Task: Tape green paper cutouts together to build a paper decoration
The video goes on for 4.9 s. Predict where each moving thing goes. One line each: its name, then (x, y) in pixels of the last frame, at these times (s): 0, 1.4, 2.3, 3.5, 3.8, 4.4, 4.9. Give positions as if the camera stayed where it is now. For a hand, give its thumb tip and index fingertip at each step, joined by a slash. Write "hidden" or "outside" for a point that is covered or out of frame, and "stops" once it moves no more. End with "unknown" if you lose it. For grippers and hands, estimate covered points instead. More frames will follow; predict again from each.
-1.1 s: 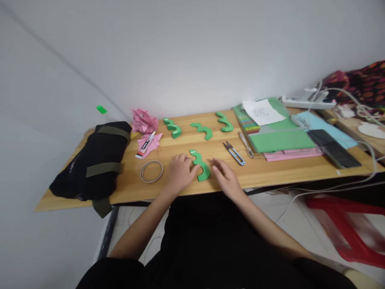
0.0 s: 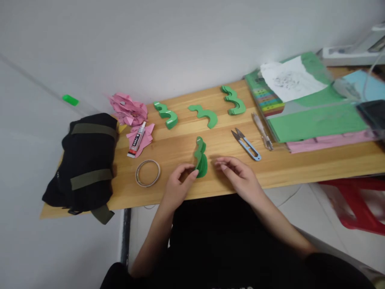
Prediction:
green wavy paper cutout: (201, 157) (206, 158) (187, 173) stops
roll of white double-sided tape: (147, 173) (144, 172) (177, 210) (189, 173) (184, 162) stops
blue-handled thread snips: (246, 144) (246, 144) (246, 144) (245, 141) (238, 133) (212, 142) (209, 143)
left hand: (197, 170)/(196, 170) (175, 167)/(172, 167) (185, 210)/(182, 194) (191, 179)/(181, 148) (188, 164)/(180, 136) (193, 162)/(188, 133) (196, 164)/(192, 135)
right hand: (220, 164)/(215, 161) (209, 152)/(203, 146) (192, 183)/(182, 177) (247, 145)/(249, 141) (237, 135)/(235, 145) (205, 146)/(225, 157) (201, 146)/(234, 156)

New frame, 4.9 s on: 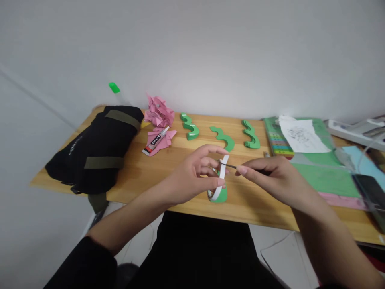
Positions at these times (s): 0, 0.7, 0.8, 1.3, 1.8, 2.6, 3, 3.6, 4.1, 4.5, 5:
roll of white double-sided tape: (217, 180) (220, 187) (222, 190) (230, 215) (232, 217) (230, 214) (225, 202) (192, 173) (220, 184) (222, 185) (165, 158)
blue-handled thread snips: (241, 169) (248, 162) (258, 158) (253, 173) (253, 173) (256, 173) (254, 174) (254, 172) (239, 178) (254, 159) (242, 177)
left hand: (228, 183)/(226, 157) (230, 189)/(227, 152) (229, 189)/(227, 148) (218, 206)/(233, 143) (217, 209)/(238, 145) (221, 212)/(238, 148) (233, 214)/(238, 147) (201, 182)/(200, 146) (213, 172)/(216, 168) (213, 175)/(212, 176) (170, 163)/(169, 165)
right hand: (236, 170)/(257, 186) (246, 159)/(246, 173) (260, 150)/(243, 166) (258, 161)/(237, 177) (261, 163)/(238, 179) (261, 164)/(241, 180) (261, 163)/(240, 180) (261, 164)/(241, 182) (242, 170)/(228, 186) (260, 153)/(240, 167) (249, 169)/(229, 183)

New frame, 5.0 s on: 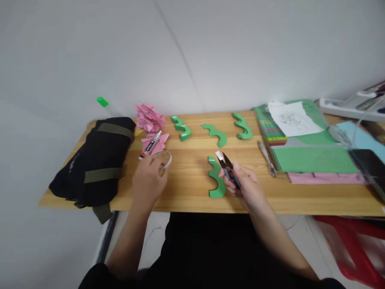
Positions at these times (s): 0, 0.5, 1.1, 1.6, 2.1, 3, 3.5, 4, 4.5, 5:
roll of white double-sided tape: (160, 162) (168, 166) stops
blue-handled thread snips: (230, 170) (219, 187) (219, 182) (221, 178) (228, 188) (229, 175) (223, 168) (221, 170) (228, 169) (231, 181)
left hand: (164, 166)/(164, 168) (205, 170)/(206, 178) (208, 171)/(209, 179) (209, 172)/(206, 179) (211, 178)/(212, 162) (209, 185)/(204, 164) (214, 190)/(209, 163) (213, 188)/(212, 168) (210, 187)/(213, 172) (212, 198)/(219, 190)
right hand: (234, 162)/(220, 177) (224, 179)/(215, 192) (224, 178)/(219, 192) (224, 177)/(222, 192) (223, 188)/(226, 196) (220, 180)/(222, 185) (217, 174)/(219, 181) (217, 176)/(219, 183) (223, 176)/(227, 179) (218, 187)/(221, 191)

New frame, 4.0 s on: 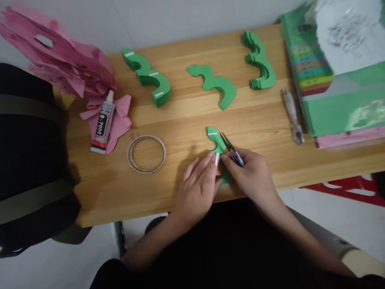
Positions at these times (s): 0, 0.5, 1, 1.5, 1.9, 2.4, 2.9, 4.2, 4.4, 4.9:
green wavy paper cutout: (218, 147) (221, 156) (221, 156) (221, 156) (221, 156) (221, 156) (221, 156) (223, 147) (227, 150) (228, 152)
green wavy paper cutout: (214, 83) (214, 83) (214, 83) (214, 83) (214, 83) (214, 83) (214, 83) (214, 83) (214, 84) (222, 114)
blue-handled thread snips: (232, 151) (244, 148) (277, 197) (245, 192) (231, 187) (229, 185) (233, 183) (279, 146) stops
left hand: (220, 176)/(219, 153) (215, 176)/(221, 156) (223, 197)/(235, 188) (208, 201)/(218, 191) (210, 199)/(216, 189) (209, 200)/(218, 187) (210, 199)/(217, 186) (217, 174)/(219, 168) (223, 170)/(222, 164) (230, 142)/(223, 129)
right hand: (224, 156)/(226, 165) (231, 155)/(237, 158) (236, 187)/(238, 188) (227, 185)/(229, 192) (220, 183)/(222, 190) (220, 181)/(222, 189) (219, 181)/(232, 188) (247, 102)/(245, 98) (228, 85)/(233, 93) (261, 152)/(248, 148)

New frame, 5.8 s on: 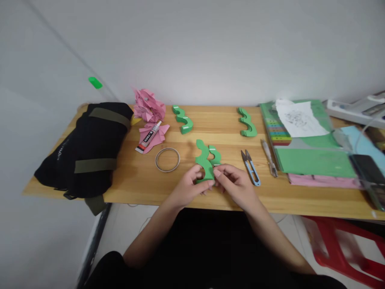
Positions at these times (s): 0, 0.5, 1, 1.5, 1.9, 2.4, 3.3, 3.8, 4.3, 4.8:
green wavy paper cutout: (217, 157) (216, 165) (227, 146) (222, 129) stops
green wavy paper cutout: (205, 162) (194, 165) (196, 162) (216, 165) (221, 169) stops
roll of white double-sided tape: (167, 160) (167, 160) (167, 160) (167, 160) (167, 160) (167, 163) (205, 194) (210, 200) (209, 192) (211, 196)
blue-handled thread snips: (251, 168) (251, 168) (251, 168) (251, 168) (254, 162) (252, 169) (252, 169) (251, 167) (250, 166) (241, 178)
left hand: (218, 182)/(212, 175) (204, 184)/(196, 185) (200, 183)/(196, 183) (219, 188)/(213, 181) (191, 175)/(188, 168) (153, 173)/(162, 175) (214, 193)/(207, 181) (220, 197)/(210, 187) (218, 186)/(211, 174) (221, 189)/(215, 175)
right hand: (212, 172)/(212, 175) (219, 169)/(222, 167) (228, 151)/(232, 153) (232, 135)/(238, 133) (246, 162)/(248, 159) (246, 173)/(246, 158) (212, 180)/(210, 182) (222, 172)/(218, 174) (253, 173)/(253, 169) (248, 176)/(239, 190)

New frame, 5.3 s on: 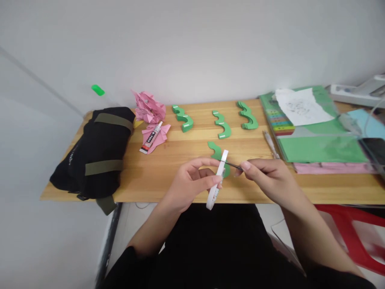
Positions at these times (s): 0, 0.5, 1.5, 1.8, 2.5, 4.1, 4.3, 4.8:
roll of white double-sided tape: (215, 185) (216, 188) (222, 187) (221, 188) (171, 164) stops
blue-handled thread snips: (238, 167) (238, 167) (242, 172) (239, 171) (236, 158) (234, 155) (240, 155) (242, 155)
left hand: (225, 180)/(222, 168) (224, 183)/(221, 171) (230, 189)/(226, 166) (229, 188)/(223, 154) (199, 162)/(200, 154) (215, 158)/(217, 159) (215, 154)/(217, 152) (221, 160)/(222, 161)
right hand: (238, 165)/(238, 181) (237, 165)/(238, 179) (239, 171)/(244, 187) (236, 170)/(253, 190) (242, 155)/(230, 170) (226, 160)/(218, 157) (229, 160)/(223, 161) (230, 161)/(225, 163)

